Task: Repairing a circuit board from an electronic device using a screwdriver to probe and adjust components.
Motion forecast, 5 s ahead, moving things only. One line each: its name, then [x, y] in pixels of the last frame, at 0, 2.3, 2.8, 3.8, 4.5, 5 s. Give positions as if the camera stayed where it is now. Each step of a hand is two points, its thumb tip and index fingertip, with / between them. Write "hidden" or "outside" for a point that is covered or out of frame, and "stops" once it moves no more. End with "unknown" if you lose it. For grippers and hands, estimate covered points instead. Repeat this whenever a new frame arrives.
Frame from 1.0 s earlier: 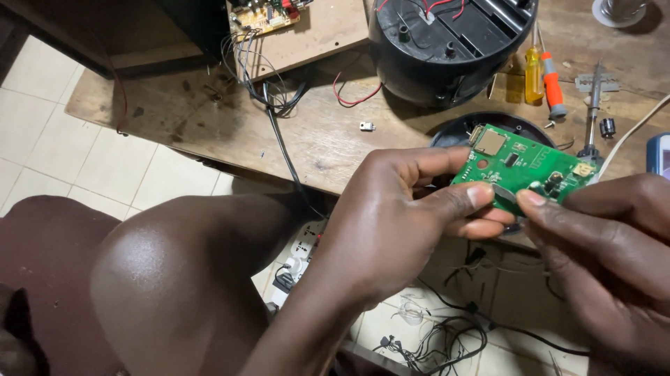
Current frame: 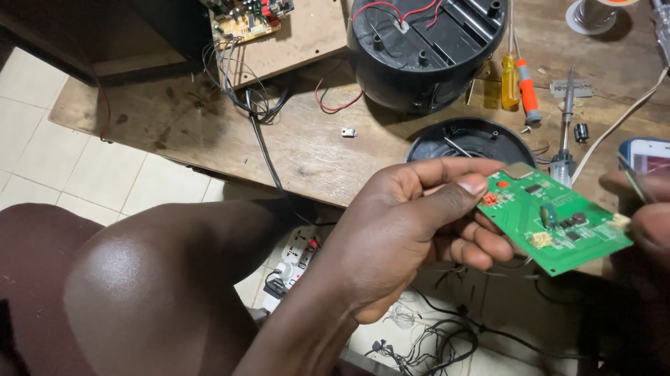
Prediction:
green circuit board: [555, 217] [538, 190] [539, 191] [540, 195] [550, 207] [557, 210]
metal tweezers with red end: hidden hidden [607, 205] [615, 201] [639, 203] [658, 196]
left hand: [475, 184]/[504, 177] [476, 189]/[504, 141] [482, 193]/[507, 137] [480, 185]/[505, 142] [486, 190]/[506, 157] [488, 191]/[505, 163]

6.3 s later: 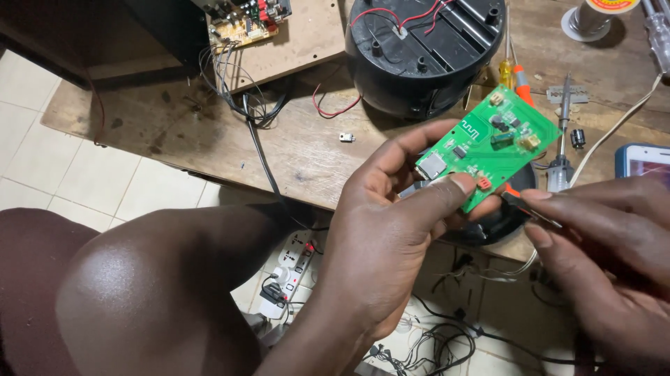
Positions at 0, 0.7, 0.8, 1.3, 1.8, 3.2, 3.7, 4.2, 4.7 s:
green circuit board: [488, 148] [470, 151] [470, 151] [453, 166] [453, 175] [443, 180] [463, 179] [462, 163] [485, 159]
metal tweezers with red end: [526, 208] [522, 204] [518, 203] [517, 193] [510, 187] [493, 189] [519, 196] [515, 191] [522, 193]
left hand: [465, 182]/[460, 130] [457, 188]/[439, 160] [463, 190]/[439, 157] [480, 206]/[468, 152] [478, 188]/[487, 166] [470, 194]/[476, 178] [482, 191]/[493, 173] [483, 206]/[479, 166] [485, 206]/[488, 123]
right hand: [540, 244]/[539, 200] [537, 234]/[521, 189] [531, 236]/[514, 189] [534, 230]/[517, 183] [533, 224]/[520, 180] [528, 232]/[501, 182] [540, 225]/[519, 188] [535, 223]/[526, 189] [542, 226]/[522, 190]

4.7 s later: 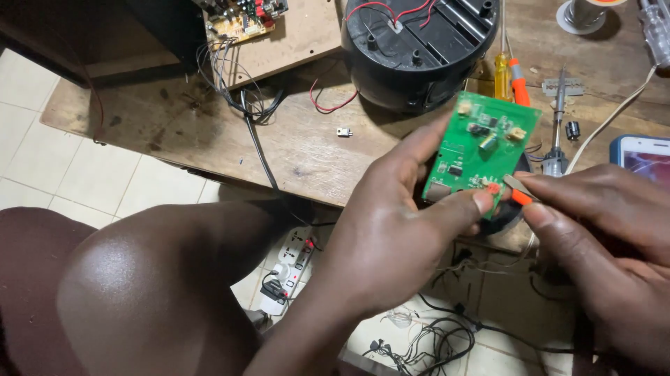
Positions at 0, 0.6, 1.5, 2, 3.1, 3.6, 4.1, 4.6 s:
green circuit board: [482, 153] [489, 174] [480, 199] [483, 195] [509, 174] [510, 177] [527, 185] [533, 169]
metal tweezers with red end: [519, 187] [508, 218] [501, 233] [508, 236] [515, 211] [523, 221] [530, 232] [530, 215]
left hand: [481, 200]/[485, 117] [476, 222]/[484, 149] [483, 233]/[490, 208] [480, 239]/[491, 196] [484, 221]/[505, 167] [489, 228]/[506, 173] [511, 246]/[520, 190] [508, 230]/[518, 172]
right hand: [540, 220]/[520, 184] [542, 247]/[511, 212] [558, 270]/[507, 232] [536, 259]/[505, 233] [545, 235]/[522, 209] unknown

